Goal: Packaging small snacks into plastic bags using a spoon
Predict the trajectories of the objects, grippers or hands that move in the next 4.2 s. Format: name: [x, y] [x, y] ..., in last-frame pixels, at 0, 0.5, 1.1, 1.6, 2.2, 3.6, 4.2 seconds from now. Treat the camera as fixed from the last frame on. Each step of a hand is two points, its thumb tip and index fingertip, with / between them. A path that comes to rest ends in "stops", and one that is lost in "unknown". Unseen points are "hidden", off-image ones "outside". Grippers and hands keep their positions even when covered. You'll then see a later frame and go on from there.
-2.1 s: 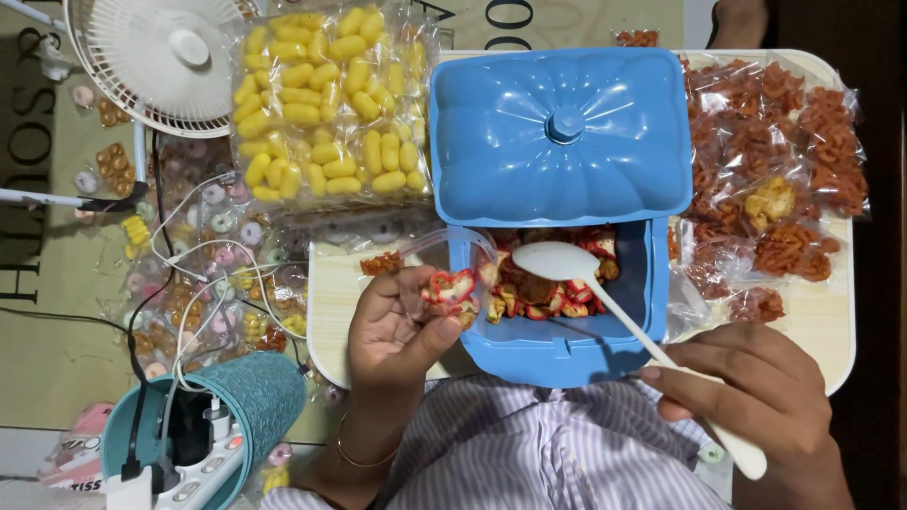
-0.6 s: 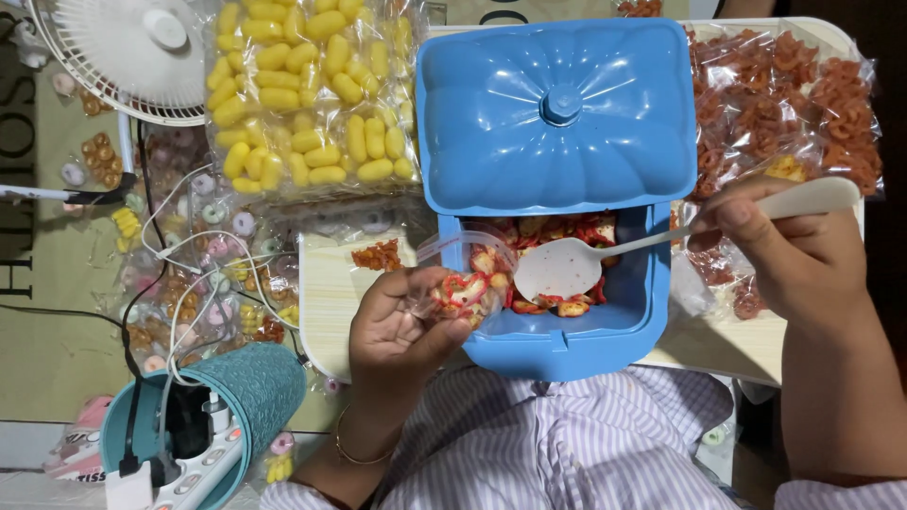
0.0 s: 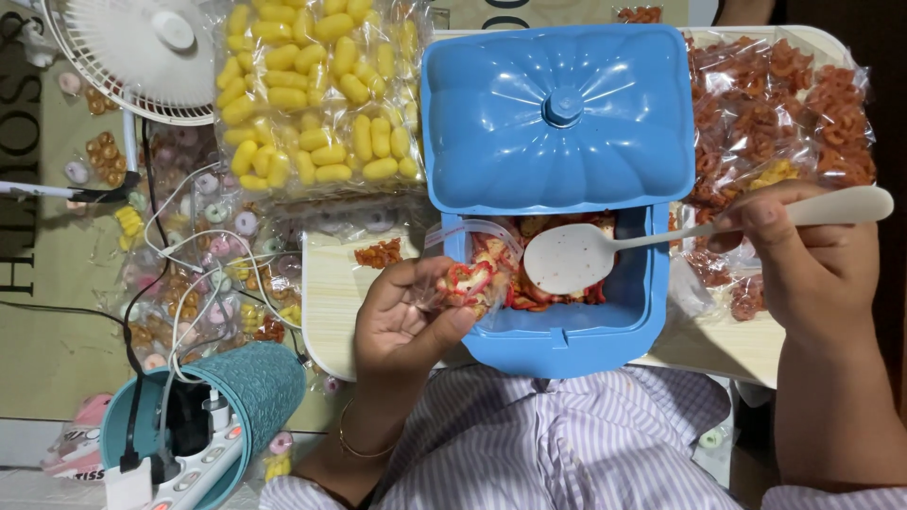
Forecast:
white plastic spoon: [680, 234] [685, 265] [689, 280] [669, 261] [650, 278] [646, 303] [646, 256]
right hand: [760, 204]/[738, 218] [768, 272]/[735, 275] [750, 298]/[719, 294] [722, 255]/[699, 271] [700, 300]/[678, 294] [696, 352]/[670, 332] [707, 246]/[681, 253]

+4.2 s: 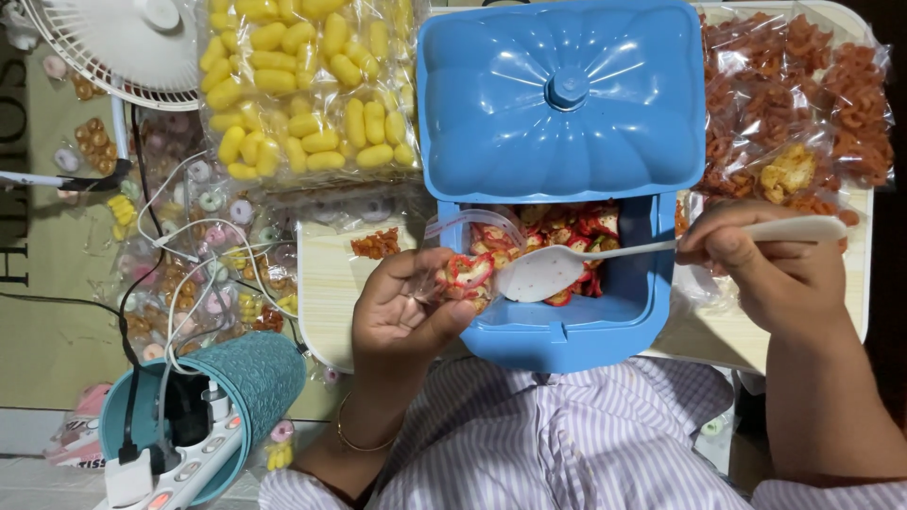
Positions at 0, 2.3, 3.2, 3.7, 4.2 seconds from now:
white plastic spoon: [652, 248] [754, 286] [649, 312] [700, 307] [707, 301]
small clear bag of red and white snacks: [471, 264] [445, 277] [454, 255] stops
left hand: [467, 309]/[441, 260] [455, 313]/[424, 254] [459, 306]/[433, 240] stops
right hand: [716, 238]/[689, 245] outside/[882, 295] [714, 373]/[673, 341] [773, 377]/[726, 339] [788, 374]/[749, 334]

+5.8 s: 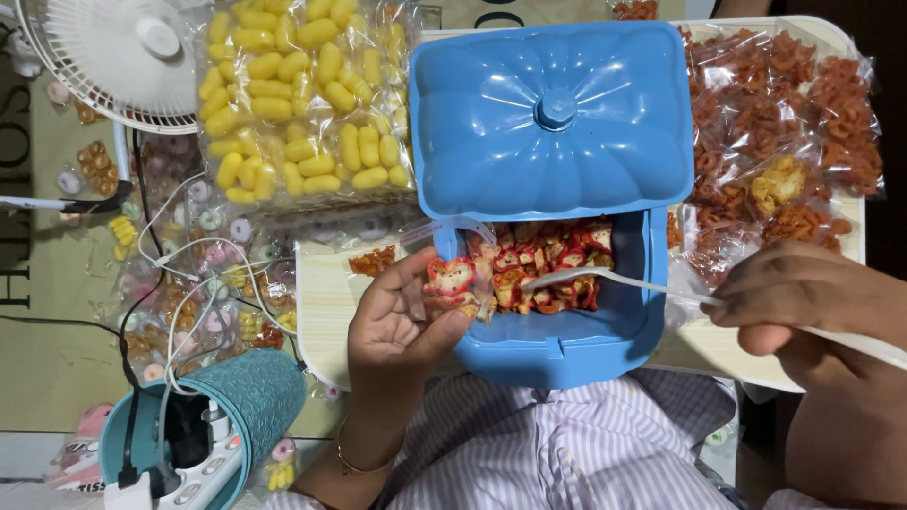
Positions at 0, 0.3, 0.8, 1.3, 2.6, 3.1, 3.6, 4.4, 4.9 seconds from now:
white plastic spoon: [680, 295] [674, 316] [661, 253] [657, 237] hidden hidden [768, 302] [678, 246] [678, 246]
small clear bag of red and white snacks: [453, 273] [454, 272] [456, 271] [459, 271] [549, 284] [541, 277] [481, 271] [601, 281] [585, 279]
left hand: [461, 320]/[431, 255] [462, 320]/[432, 255] [462, 318]/[434, 254] [463, 318]/[436, 251] [547, 333]/[532, 250] [525, 329]/[512, 232] [488, 309]/[470, 276] [614, 342]/[619, 239] [614, 322]/[630, 267]
right hand: [761, 317]/[719, 315] [756, 367]/[697, 346] [714, 249]/[692, 253] [721, 204]/[697, 226] unknown

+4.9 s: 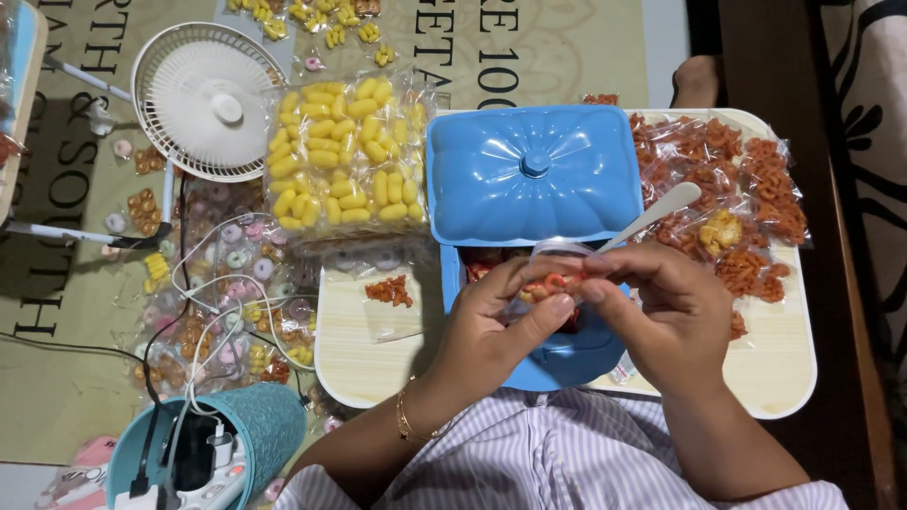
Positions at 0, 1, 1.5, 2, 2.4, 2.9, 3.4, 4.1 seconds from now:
small clear bag of red and white snacks: [553, 279] [623, 274] [701, 245] [675, 298] [575, 327] [562, 315] [561, 304] [569, 317]
left hand: [569, 301]/[582, 267] [496, 332]/[465, 228] unknown
right hand: [590, 286]/[603, 263] [669, 257]/[675, 256] [768, 239]/[770, 248] [726, 284]/[736, 286] [612, 322]/[611, 323] [599, 279]/[617, 228] [617, 271]/[637, 223] [589, 283]/[617, 229]

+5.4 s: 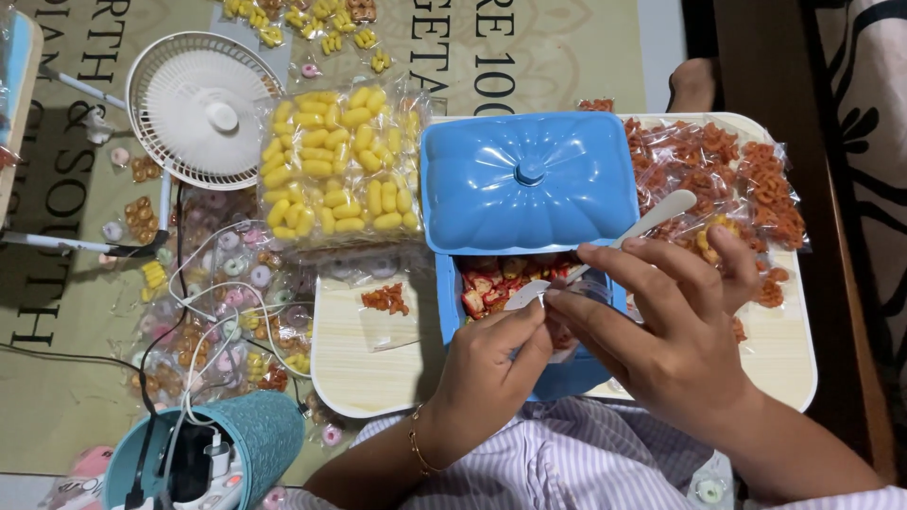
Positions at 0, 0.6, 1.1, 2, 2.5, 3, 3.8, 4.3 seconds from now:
small clear bag of red and white snacks: [561, 329] [562, 330] [562, 327] [567, 347] [547, 324] [541, 307] [564, 318] [556, 330]
left hand: [545, 325]/[555, 319] [558, 347]/[548, 360] [540, 325]/[557, 291] [560, 341]/[576, 325] [524, 315]/[546, 290] [510, 296]/[536, 267] [545, 323]/[558, 283] [530, 303]/[560, 288]
right hand: [562, 307]/[560, 295] [565, 325]/[577, 307] [619, 302]/[619, 296] [597, 306]/[596, 309] [824, 275]/[812, 273] unknown

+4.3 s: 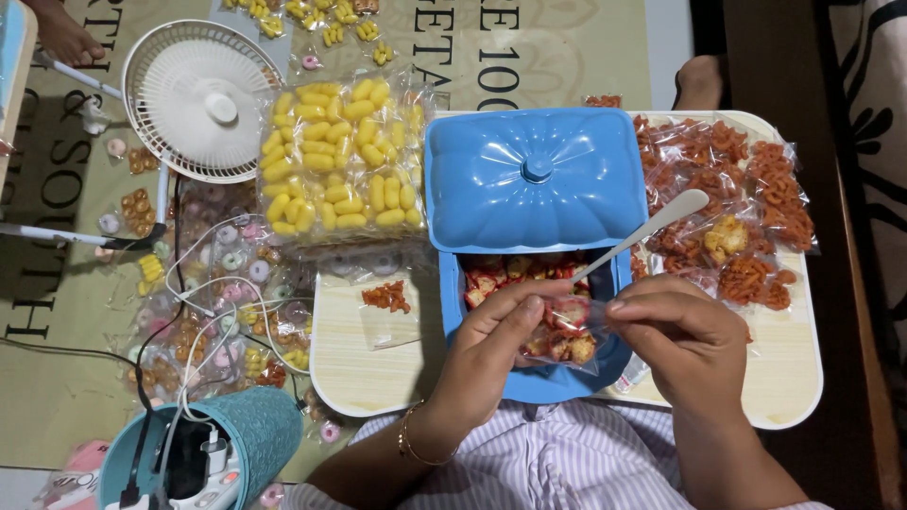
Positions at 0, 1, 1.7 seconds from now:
left hand: [538, 303]/[568, 287] [533, 310]/[575, 303] [544, 341]/[570, 281]
right hand: [616, 318]/[618, 310] [614, 342]/[595, 337] [601, 330]/[611, 310]

